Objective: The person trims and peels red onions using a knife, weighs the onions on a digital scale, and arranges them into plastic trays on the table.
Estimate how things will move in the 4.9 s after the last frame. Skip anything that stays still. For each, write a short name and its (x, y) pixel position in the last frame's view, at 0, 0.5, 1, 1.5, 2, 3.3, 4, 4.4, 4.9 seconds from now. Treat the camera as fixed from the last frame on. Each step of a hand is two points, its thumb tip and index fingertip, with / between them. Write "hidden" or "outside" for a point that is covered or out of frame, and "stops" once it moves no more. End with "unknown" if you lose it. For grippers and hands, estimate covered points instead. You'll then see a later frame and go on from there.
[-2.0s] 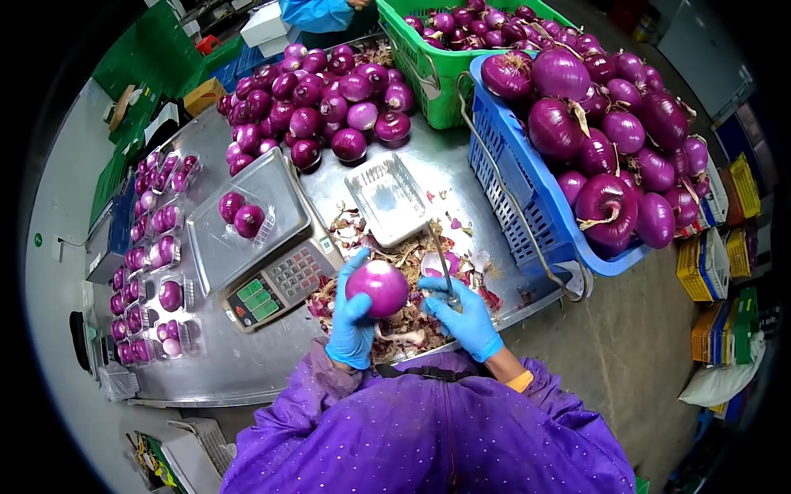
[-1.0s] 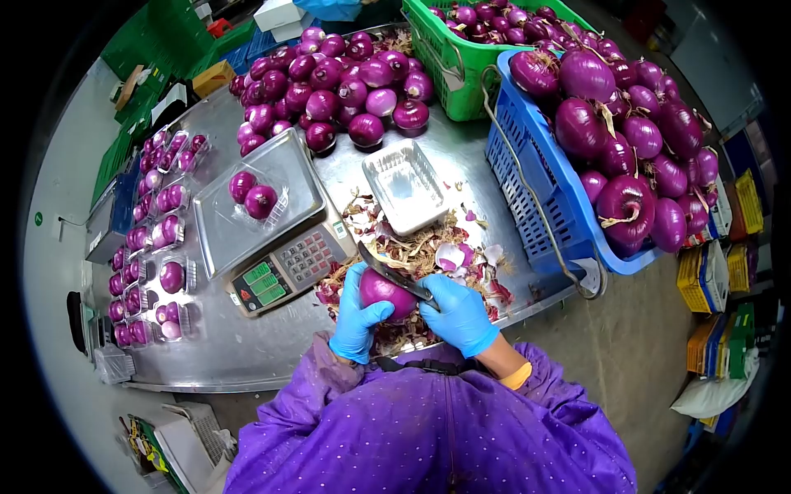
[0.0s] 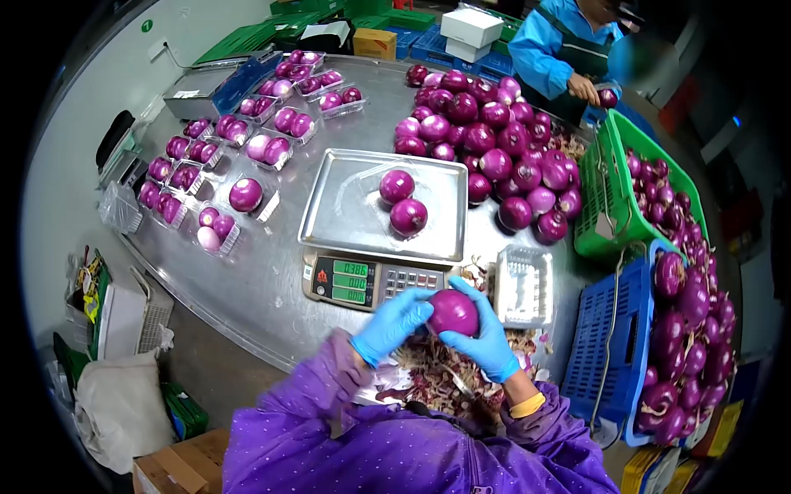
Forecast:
large red onion: (451, 314) (472, 238) (294, 258) (399, 224) (399, 224) (258, 311) (196, 262) stops
small peeled red onion: (397, 188) (397, 188) (397, 188) (397, 188) (397, 188) (236, 297) (184, 248) stops
peeled red onion: (408, 217) (413, 213) (399, 220) (448, 363) (479, 322) (294, 328) (387, 338) (407, 341) (471, 340)
clear plastic tray: (403, 206) (403, 206) (403, 206) (403, 206) (403, 206) (246, 304) (194, 258) stops
plastic tray with one large onion: (248, 196) (248, 196) (248, 196) (248, 196) (248, 196) (248, 196) (248, 196) (243, 193) (235, 175)
left hand: (431, 310)/(432, 295) (422, 229)/(410, 200) (289, 262)/(282, 241) (441, 361)/(447, 359) (367, 266)/(364, 248) (234, 319)/(217, 312) (212, 265)/(190, 241) (273, 232)/(271, 202) (378, 216)/(381, 194)
right hand: (441, 337)/(458, 283) (457, 247)/(476, 211) (397, 237)/(404, 193) (435, 382)/(442, 335) (492, 321)/(492, 274) (286, 326)/(286, 303) (394, 337)/(384, 323) (416, 342)/(406, 323) (468, 341)/(464, 321)

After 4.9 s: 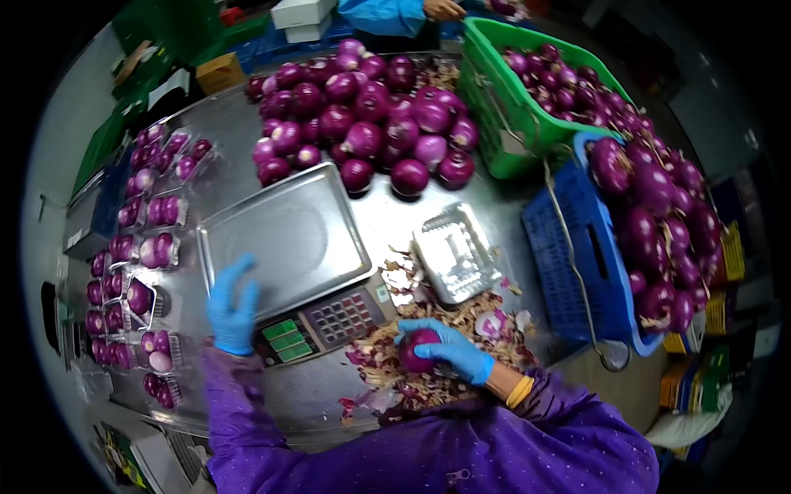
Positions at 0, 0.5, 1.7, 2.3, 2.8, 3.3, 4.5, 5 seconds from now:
peeled red onion: (419, 350) (518, 351) (307, 241) (318, 262) stops
curved knife: hidden (468, 381) (468, 381) (468, 381) hidden hidden hidden (524, 356)
clear plastic tray: (455, 253) (454, 249) (299, 246) (325, 254) hidden hidden (307, 246) (307, 246)
medium red onion: hidden hidden hidden hidden hidden (684, 199) (619, 259) (484, 346)
left hand: (256, 284)/(246, 260) (462, 298)/(461, 293) (315, 278)/(315, 276) (344, 273)/(339, 253) (692, 212)/(697, 186) (682, 219)/(689, 190) (633, 298)/(601, 226) (505, 365)/(466, 316)
right hand: (418, 351)/(405, 328) (532, 350)/(517, 324) (314, 262)/(306, 214) (474, 320)/(469, 311) (480, 389)/(480, 369) (470, 375)/(468, 360) (506, 357)/(505, 348) (515, 372)/(517, 362)

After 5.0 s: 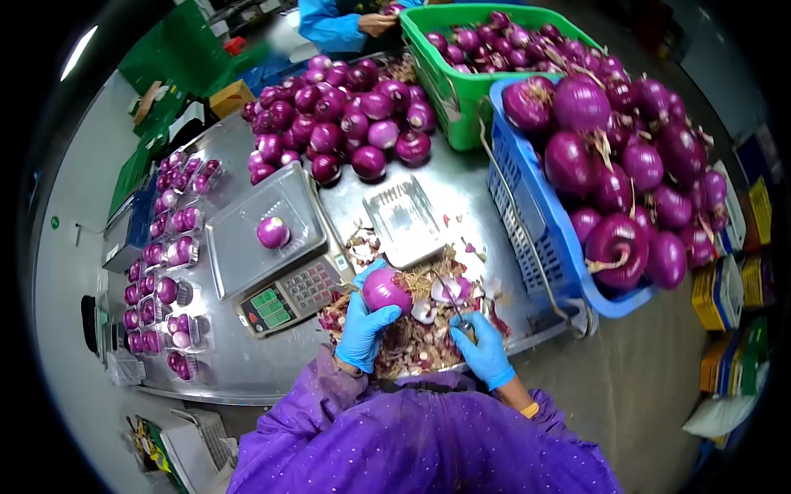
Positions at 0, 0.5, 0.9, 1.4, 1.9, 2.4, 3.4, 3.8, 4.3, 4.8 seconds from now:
curved knife: (459, 315) (425, 315) (421, 326) (451, 344) (446, 312) (433, 325) (457, 338) hidden hidden hidden
medium red onion: (387, 293) (406, 316) (402, 321) (404, 337) (411, 332) (397, 321) (251, 227) (269, 202) hidden hidden
left hand: (399, 310)/(377, 267) (432, 344)/(396, 290) (430, 348)/(394, 299) (422, 362)/(394, 312) (428, 365)/(398, 294) (412, 344)/(389, 296) (267, 239)/(246, 208) (276, 201)/(259, 187) (631, 81)/(618, 40) (697, 110)/(689, 91)
right hand: (452, 333)/(457, 323) (437, 346)/(445, 333) (435, 354)/(442, 341) (450, 355)/(456, 346) (432, 331)/(427, 316) (436, 338)/(439, 326) (452, 347)/(458, 346) (451, 345)/(457, 340) (470, 333)/(473, 329) (509, 317)/(504, 307)

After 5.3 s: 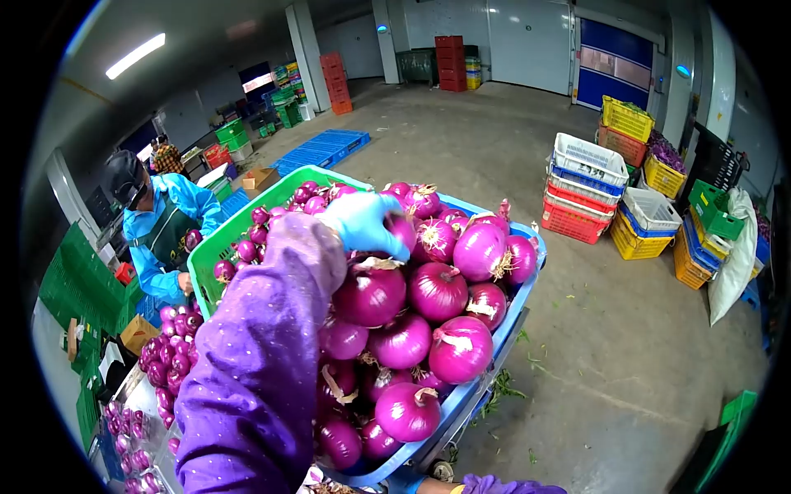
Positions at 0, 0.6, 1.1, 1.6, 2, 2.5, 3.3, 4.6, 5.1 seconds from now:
curved knife: hidden hidden outside outside outside outside outside (275, 474) (189, 457)
round red onion: (394, 233) (207, 469) outside outside outside outside outside (175, 460) (179, 467)
left hand: (402, 256)/(398, 215) (198, 476)/(207, 451) outside outside outside outside outside (190, 470)/(176, 450) (193, 474)/(178, 455)
right hand: (368, 479)/(368, 473) outside outside outside outside outside outside (285, 493)/(288, 491) (195, 476)/(195, 466)

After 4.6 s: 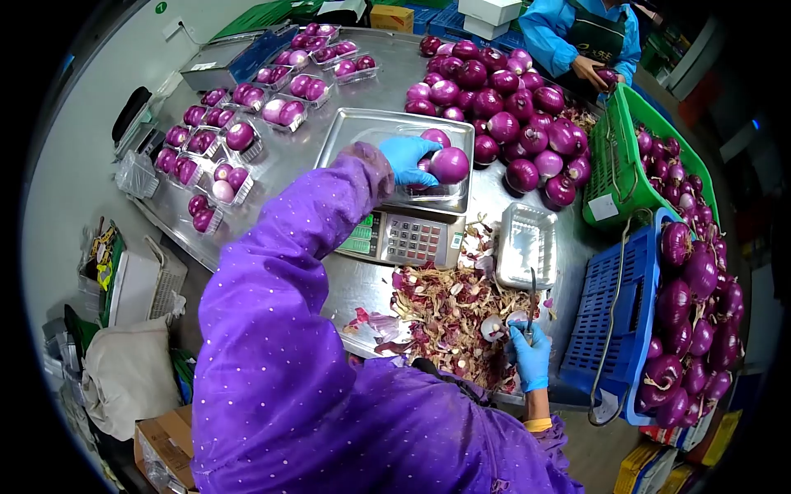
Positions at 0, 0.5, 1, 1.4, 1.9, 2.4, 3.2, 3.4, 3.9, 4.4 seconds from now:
peeled red onion: (420, 172) (418, 168) (409, 156) (401, 148) (395, 147) (247, 218) (243, 230) (248, 215) (265, 171) (291, 118)
curved knife: (531, 309) (493, 195) (473, 161) (467, 158) (452, 201) (317, 206) (331, 236) (371, 247) (432, 273) (529, 338)
clear plastic tray: (433, 169) (433, 169) (430, 161) (426, 159) (426, 157) (282, 216) (264, 226) (272, 174) (274, 137) (285, 145)
medium red onion: (434, 141) (434, 141) (434, 142) (433, 140) (434, 139) (285, 191) (256, 213) (266, 165) (264, 130) (292, 137)
round red onion: (450, 164) (441, 175) (439, 172) (433, 169) (434, 163) (293, 222) (274, 227) (281, 175) (283, 132) (276, 153)
left hand: (432, 184)/(441, 149) (422, 186)/(435, 154) (418, 178)/(420, 140) (412, 173)/(394, 140) (422, 151)/(393, 130) (277, 228)/(240, 210) (285, 234)/(252, 215) (294, 180)/(266, 164) (297, 136)/(266, 125) (519, 279)/(534, 252)
right hand: (512, 330)/(512, 327) (467, 213)/(473, 202) (441, 179)/(463, 167) (440, 177)/(458, 166) (443, 167)/(448, 174) (300, 233)/(314, 219) (319, 263)/(322, 255) (356, 274)/(357, 267) (413, 291)/(412, 285) (505, 341)/(500, 338)

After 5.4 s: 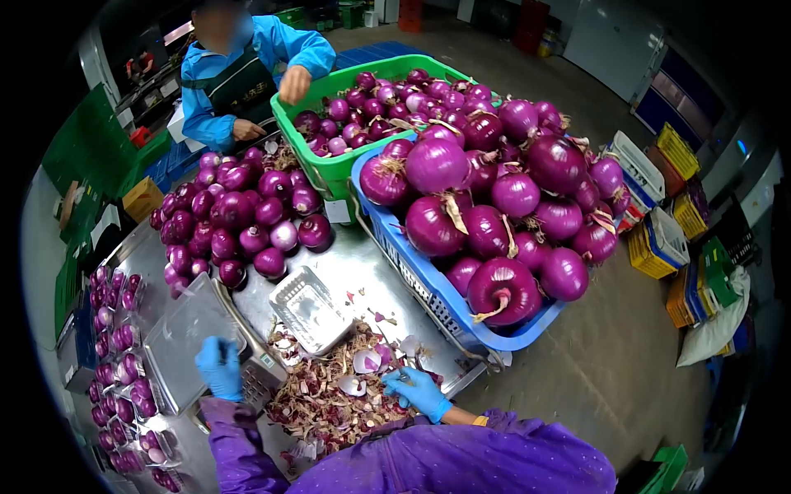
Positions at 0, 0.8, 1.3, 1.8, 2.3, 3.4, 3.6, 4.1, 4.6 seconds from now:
curved knife: (398, 369) (410, 369) (403, 353) (386, 325) (396, 375) (412, 396) (374, 392) (418, 403) (387, 396)
clear plastic tray: (208, 333) (202, 344) (198, 351) stops
large light purple onion: (436, 165) (447, 162) (318, 271) (326, 364) (342, 394) (348, 403) (353, 401) (342, 412) (349, 393)
left hand: (233, 344)/(226, 348) (466, 177)/(446, 138) (332, 308)/(292, 229) (319, 387)/(305, 342) (327, 404)/(328, 372) (351, 419)/(327, 377) (360, 418)/(331, 376) (349, 433)/(319, 381) (358, 430)/(301, 366)
right hand: (390, 382)/(386, 380) (404, 388)/(398, 385) (389, 379)/(384, 363) (347, 358)/(340, 342) (391, 377)/(397, 359) (410, 401)/(412, 395) (392, 407)/(391, 397) (410, 403)/(412, 396) (384, 391)/(365, 393)

